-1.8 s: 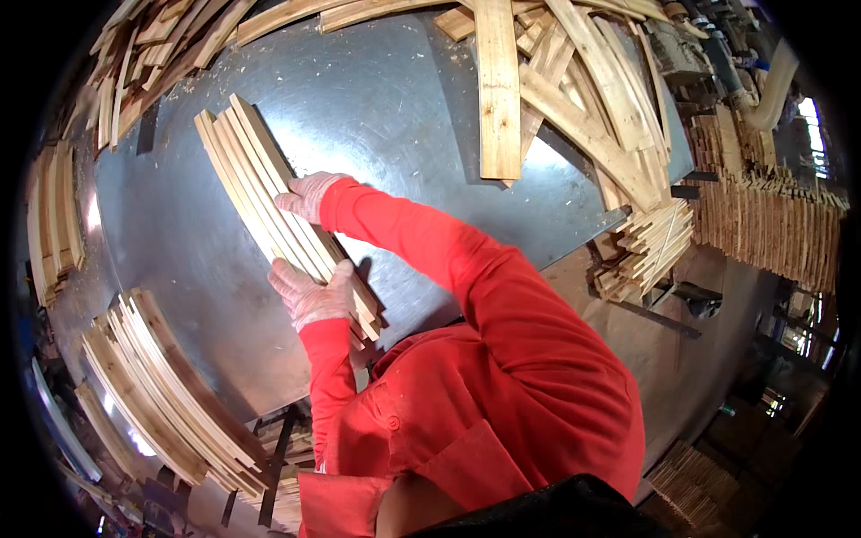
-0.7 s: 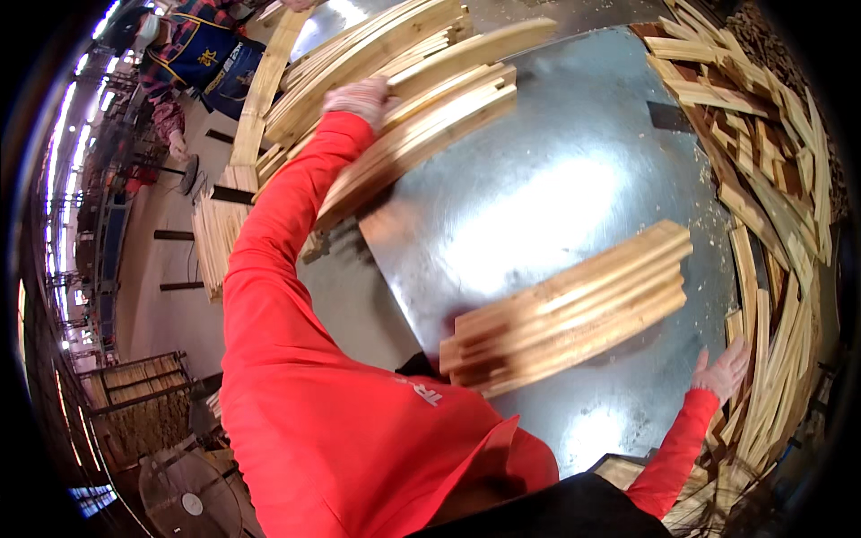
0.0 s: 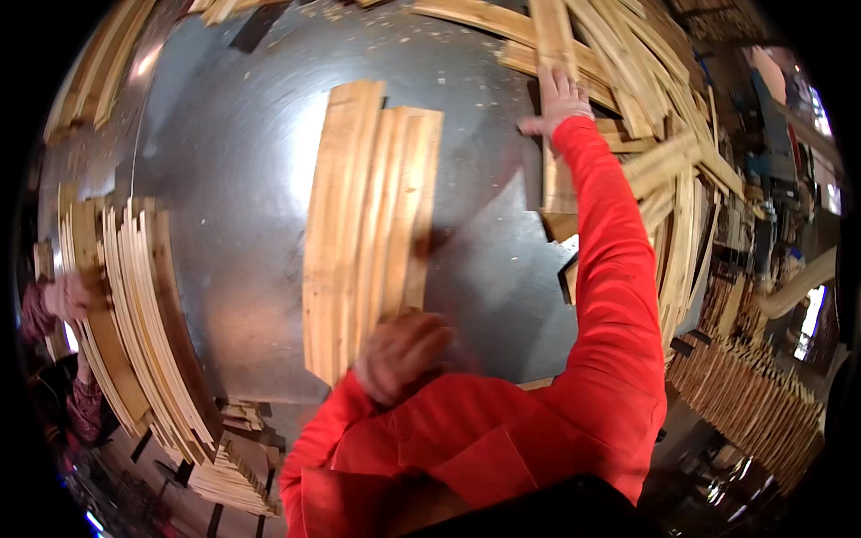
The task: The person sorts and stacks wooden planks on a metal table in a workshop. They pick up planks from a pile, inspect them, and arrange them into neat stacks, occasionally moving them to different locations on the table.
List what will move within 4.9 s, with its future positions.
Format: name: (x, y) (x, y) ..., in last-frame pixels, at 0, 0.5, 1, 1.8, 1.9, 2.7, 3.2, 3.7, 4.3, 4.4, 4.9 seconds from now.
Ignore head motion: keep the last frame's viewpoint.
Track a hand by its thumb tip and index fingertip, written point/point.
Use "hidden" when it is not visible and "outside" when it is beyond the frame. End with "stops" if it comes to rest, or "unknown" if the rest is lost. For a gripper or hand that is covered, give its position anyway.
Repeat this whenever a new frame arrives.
bundle of pale wooden planks: (370, 229) (353, 240) (322, 237) (333, 278) (331, 273) (262, 271) (176, 319) (210, 337) stops
light wooden plank: (556, 101) (553, 186) (371, 235) hidden hidden hidden hidden hidden hidden hidden hidden
knotty wooden plank: hidden (527, 173) (527, 173) (527, 173) (527, 173) (527, 173) (527, 173) (416, 194) (375, 228) (361, 235) hidden
long pale wooden plank: hidden hidden (605, 88) (605, 88) (605, 88) (605, 88) (605, 88) (605, 88) (605, 88) (605, 88) (529, 212)
left hand: (428, 356)/(429, 322) (413, 316)/(371, 272) (292, 291)/(245, 280) (304, 225)/(286, 206) (304, 218)/(288, 193) (253, 300)/(248, 281) (231, 359)/(183, 358) (452, 280)/(449, 262) (438, 265)/(439, 263) (435, 260)/(441, 256) (397, 277)/(394, 269)
right hand: (532, 121)/(557, 69) (549, 208)/(532, 189) (351, 267)/(353, 241) (316, 210)/(336, 175) (318, 197)/(328, 168) (297, 300)/(297, 254) (255, 330)/(234, 287) (466, 196)/(480, 152) (504, 224)/(506, 205) (500, 285)/(488, 254) (530, 245)/(514, 263)

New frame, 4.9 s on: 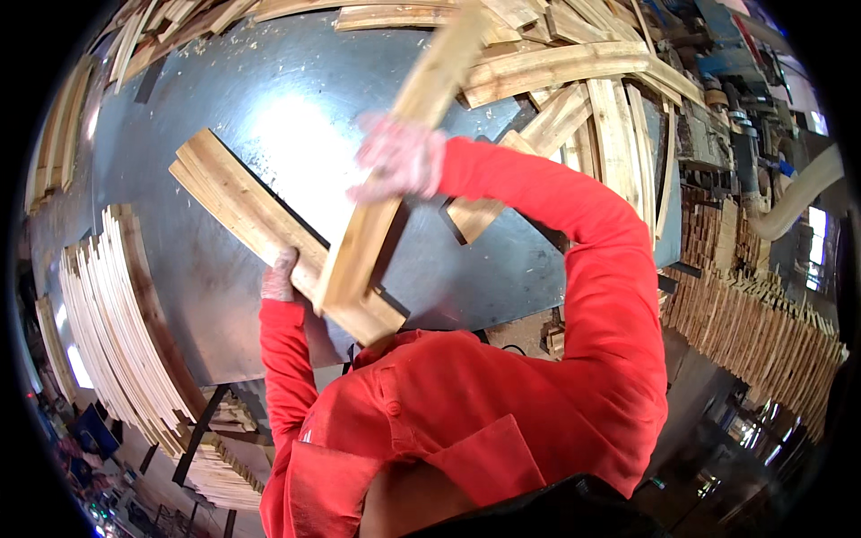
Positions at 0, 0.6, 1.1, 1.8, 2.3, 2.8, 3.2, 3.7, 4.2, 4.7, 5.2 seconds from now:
long pale wooden plank: (401, 155) (317, 200) hidden hidden hidden hidden hidden hidden hidden hidden hidden
bundle of knotty wooden planks: (276, 235) (294, 204) (294, 184) (318, 212) (270, 218) (241, 238) (221, 224) (241, 260) (185, 277) (168, 307) (169, 316)
tan knotty wooden plank: hidden (547, 80) (322, 144) hidden hidden hidden hidden hidden hidden hidden hidden
pair of pale wooden planks: hidden hidden hidden (459, 16) (341, 77) (273, 236) hidden hidden hidden hidden hidden
bunch of tan wooden planks: hidden hidden hidden hidden hidden hidden hidden hidden hidden (541, 112) (407, 161)
left hand: (286, 249)/(293, 244) (319, 248)/(311, 232) (303, 222)/(318, 207) (335, 229)/(320, 218) (279, 234)/(253, 227) (236, 246)/(200, 248) (274, 281)/(217, 259) (238, 279)/(242, 285) (235, 319)/(189, 322) (204, 358)/(171, 361) (359, 236)/(366, 230)
right hand: (375, 182)/(342, 202) (466, 118)/(459, 93) (267, 154)/(275, 152) (428, 69)/(405, 16) (389, 91)/(366, 66) (229, 189)/(268, 179) (230, 132)/(255, 147) (249, 260)/(250, 218) (254, 307)/(234, 291) (501, 106)/(561, 82) (433, 234)/(428, 215)

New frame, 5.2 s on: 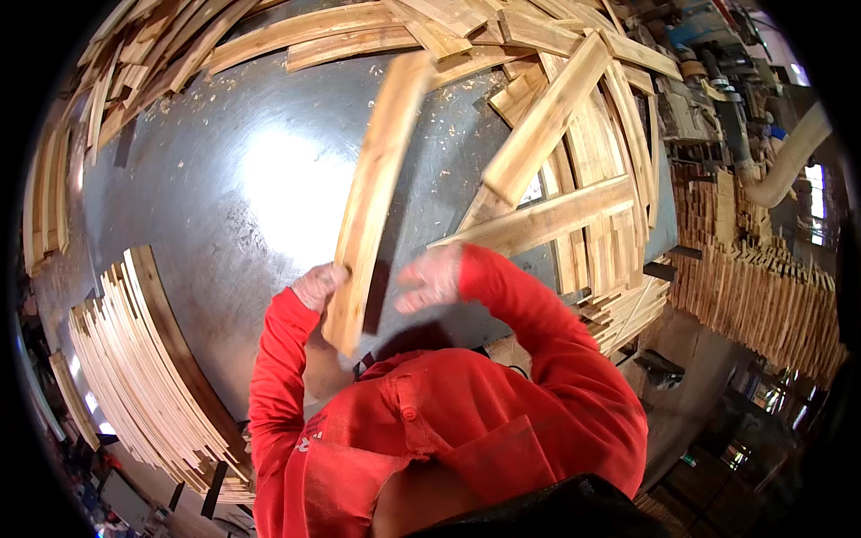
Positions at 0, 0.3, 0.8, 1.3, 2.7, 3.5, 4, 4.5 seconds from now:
bunch of tan wooden planks: (377, 195) (363, 206) (352, 216) (334, 213) (316, 209) (379, 221) (405, 234) (405, 234)
light knotty wooden plank: (545, 118) (552, 130) (488, 176) (484, 183) hidden hidden hidden hidden
pair of light wooden planks: hidden hidden hidden hidden hidden hidden (313, 250) (230, 341)
pinkish wooden plank: hidden hidden hidden hidden (497, 120) (481, 156) hidden hidden
left hand: (339, 274)/(347, 265) (367, 281)/(366, 274) (375, 272)/(359, 263) (336, 275)/(333, 274) (311, 308)/(287, 265) (379, 321)/(319, 289) (333, 304)/(304, 291) (230, 345)/(208, 326)
right hand: (402, 269)/(400, 248) (520, 127)/(586, 133) (423, 304)/(412, 250) (452, 183)/(463, 150) (528, 119)/(509, 80) (439, 121)/(456, 103) (272, 203)/(312, 176) (255, 298)/(221, 292)

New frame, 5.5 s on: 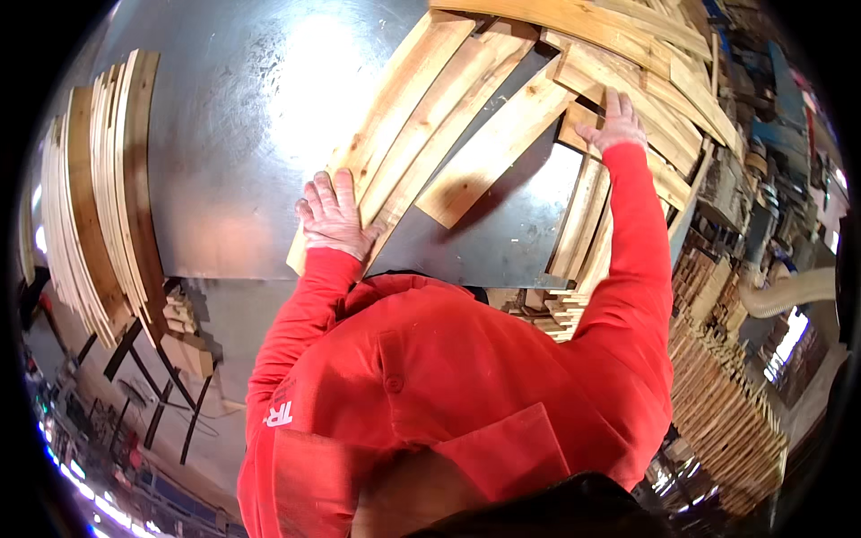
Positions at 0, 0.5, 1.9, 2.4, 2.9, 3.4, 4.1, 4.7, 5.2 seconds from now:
bunch of tan wooden planks: (404, 121) (350, 108) (338, 140) (304, 129) (306, 143) (258, 145) (268, 136) (247, 142) (289, 131)
brown-streaked wooden plank: (444, 134) (444, 134) (444, 134) (444, 134) (444, 134) (375, 139) hidden hidden hidden
yellowish wooden plank: (552, 16) (552, 16) (460, 34) (421, 92) (321, 144) hidden hidden hidden hidden
pair of reddish wooden planks: hidden hidden hidden (596, 107) (596, 107) (596, 107) (413, 119) (403, 57) (470, 86)
left hand: (377, 227)/(335, 172) (347, 211)/(316, 183) (161, 210)/(129, 197) (320, 211)/(269, 181) (331, 205)/(301, 174) (268, 207)/(245, 185) (285, 204)/(227, 177) (250, 210)/(220, 177) (300, 211)/(247, 173)
right hand: (581, 122)/(611, 87) outside (523, 63)/(525, 5) (417, 146)/(419, 130) (340, 153)/(384, 115) (399, 94)/(394, 77) (454, 148)/(455, 85) (469, 89)/(441, 25) (478, 23)/(439, 44)

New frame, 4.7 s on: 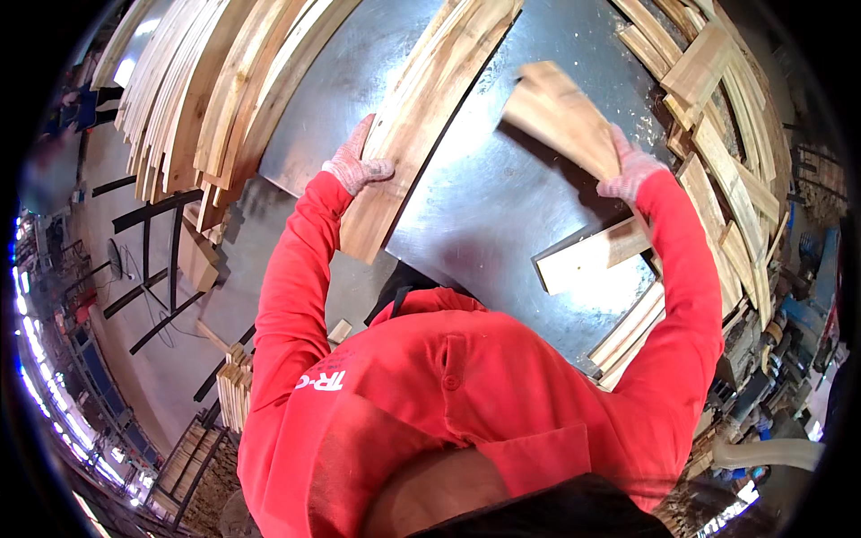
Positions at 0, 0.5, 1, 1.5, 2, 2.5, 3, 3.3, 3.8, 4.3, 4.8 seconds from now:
bunch of tan wooden planks: (417, 108) (458, 124) (381, 119) (396, 127) (412, 131) (417, 109) (318, 76) hidden hidden hidden hidden
pair of reddish wooden planks: (572, 128) (618, 184) (414, 131) hidden hidden hidden hidden hidden hidden hidden hidden
wooden plank with chipped edge: hidden hidden hidden hidden hidden (354, 138) (145, 199) (271, 113) (633, 331) (561, 460) (542, 444)
left hand: (393, 166)/(372, 118) (434, 197)/(402, 133) (366, 172)/(341, 123) (375, 178)/(350, 132) (382, 150)/(376, 157) (334, 163)/(342, 149) (185, 280)/(188, 246) (256, 224)/(265, 183) (553, 148)/(544, 126) unknown
right hand: (610, 184)/(614, 123) (661, 151)/(618, 142) (425, 62)/(450, 73) (455, 155)/(501, 129) (392, 165)/(433, 128) (384, 156)/(411, 124) (278, 135)/(335, 98) (375, 72)/(408, 18) (619, 437)/(636, 433) (543, 457)/(531, 457) (530, 435)/(524, 436)

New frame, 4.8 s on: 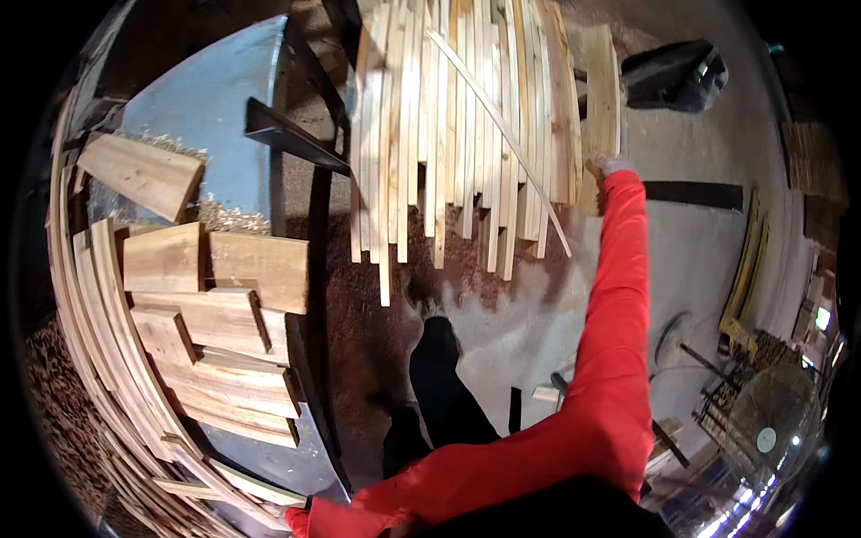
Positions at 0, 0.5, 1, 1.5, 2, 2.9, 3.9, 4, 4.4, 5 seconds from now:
wooden plank with chipped edge: (601, 114) (576, 122) (587, 128) (557, 114) hidden hidden hidden hidden hidden hidden
smooth tan wooden plank: hidden hidden hidden hidden hidden outside (260, 526) (272, 536) (283, 526) outside
long light wooden plank: (217, 478) (217, 478) (217, 478) (217, 478) (217, 478) (217, 478) (217, 478) (217, 478) (215, 487) (245, 457)
right hand: (590, 157)/(598, 157) (578, 177)/(581, 159) (588, 152)/(580, 147) (559, 156)/(560, 146) (482, 146)/(493, 112) (226, 511)/(200, 505) (193, 488)/(181, 480) (211, 511)/(198, 495) (243, 511)/(220, 501) (273, 503)/(249, 477)

